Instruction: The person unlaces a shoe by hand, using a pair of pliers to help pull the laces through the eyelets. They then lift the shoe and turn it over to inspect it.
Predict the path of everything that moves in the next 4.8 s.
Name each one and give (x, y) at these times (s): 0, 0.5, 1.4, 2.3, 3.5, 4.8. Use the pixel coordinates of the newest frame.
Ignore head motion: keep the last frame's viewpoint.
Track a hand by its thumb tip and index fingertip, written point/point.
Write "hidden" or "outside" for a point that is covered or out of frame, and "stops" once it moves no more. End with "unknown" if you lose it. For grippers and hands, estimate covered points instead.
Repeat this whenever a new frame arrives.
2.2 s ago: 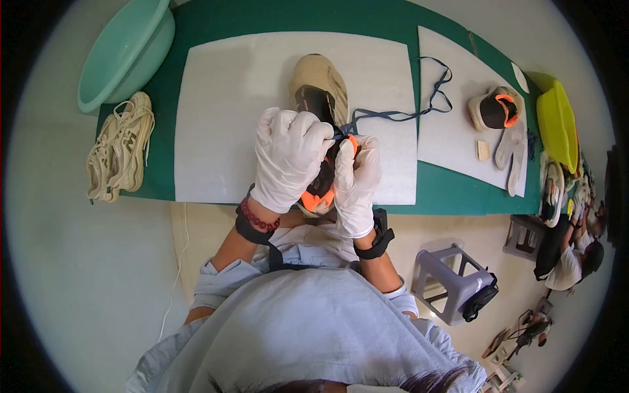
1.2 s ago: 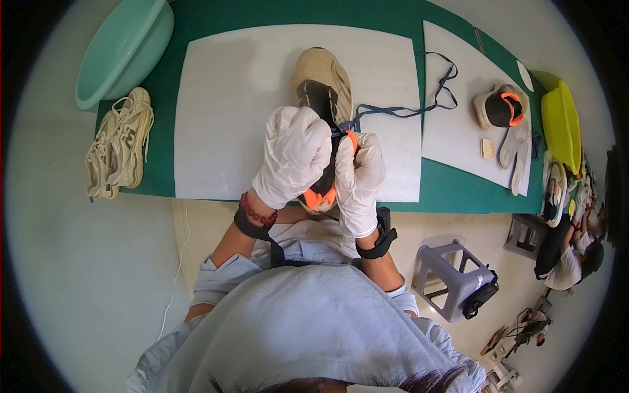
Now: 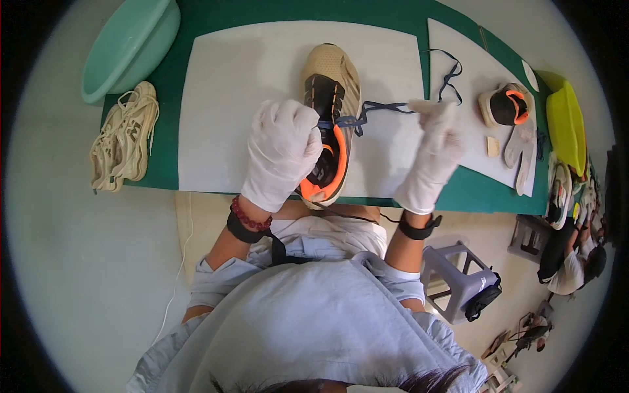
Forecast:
left hand: (308, 131)/(312, 121) (319, 134)/(330, 115) (318, 130)/(318, 125) (325, 133)/(328, 123) (321, 133)/(328, 122) (334, 137)/(334, 103)
right hand: (436, 104)/(415, 114) (329, 143)/(349, 149) (339, 138)/(349, 154) (338, 137)/(344, 140) (337, 139)/(344, 147) (338, 138)/(341, 141)

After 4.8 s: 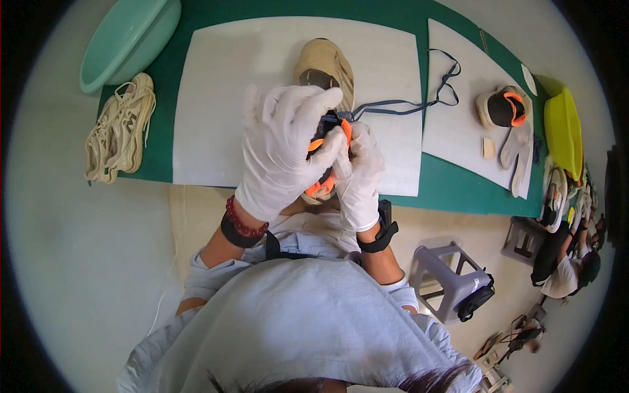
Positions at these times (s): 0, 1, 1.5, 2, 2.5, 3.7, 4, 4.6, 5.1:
left hand: (332, 131)/(333, 97) (329, 126)/(327, 122) (324, 124)/(323, 121) (322, 123)/(317, 116) (321, 122)/(328, 99) (324, 124)/(327, 120) (323, 125)/(328, 118) (315, 120)/(312, 112) (311, 117)/(307, 101)

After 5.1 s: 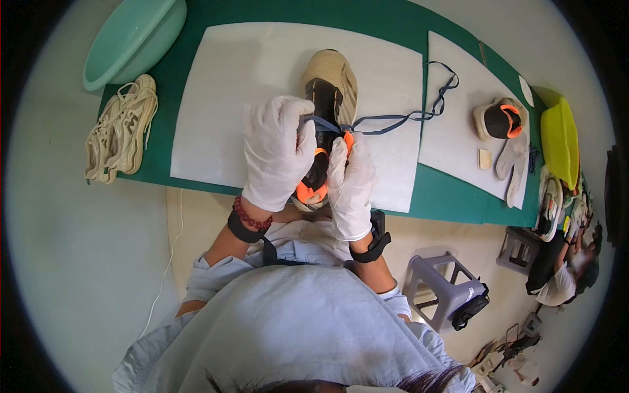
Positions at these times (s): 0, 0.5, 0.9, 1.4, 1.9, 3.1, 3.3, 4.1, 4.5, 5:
left hand: (312, 127)/(309, 111) (327, 136)/(331, 125) (328, 137)/(334, 129) (325, 140)/(330, 132) (326, 137)/(329, 130) (327, 138)/(331, 126) (327, 137)/(330, 128) (320, 138)/(323, 128) (318, 138)/(322, 127) (323, 141)/(330, 124)

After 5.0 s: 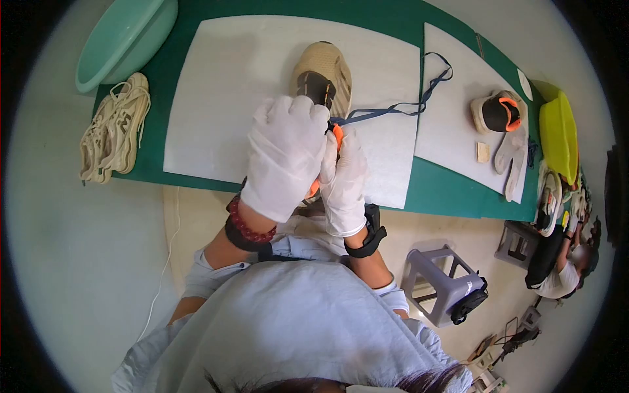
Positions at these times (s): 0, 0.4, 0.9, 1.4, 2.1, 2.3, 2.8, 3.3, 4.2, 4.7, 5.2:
left hand: (314, 135)/(321, 118) (321, 131)/(321, 127) (314, 132)/(314, 126) (309, 137)/(312, 128) (307, 141)/(304, 136) (303, 144)/(298, 137) (320, 133)/(318, 121) (316, 131)/(315, 123) (303, 129)/(307, 113) (312, 136)/(315, 114) (319, 130)/(318, 122)

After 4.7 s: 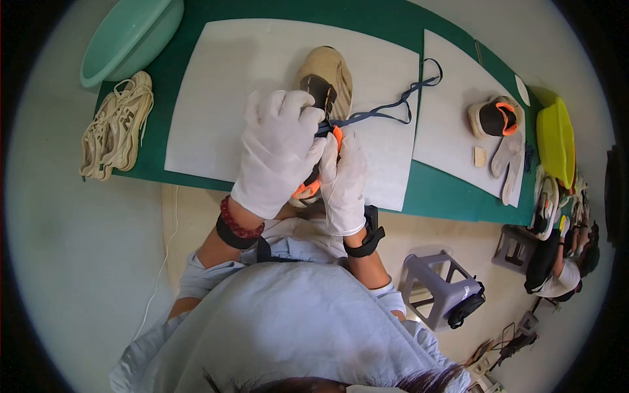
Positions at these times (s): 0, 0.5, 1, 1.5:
left hand: (314, 137)/(318, 116) (321, 132)/(320, 123) (315, 134)/(317, 126) (313, 137)/(310, 129)

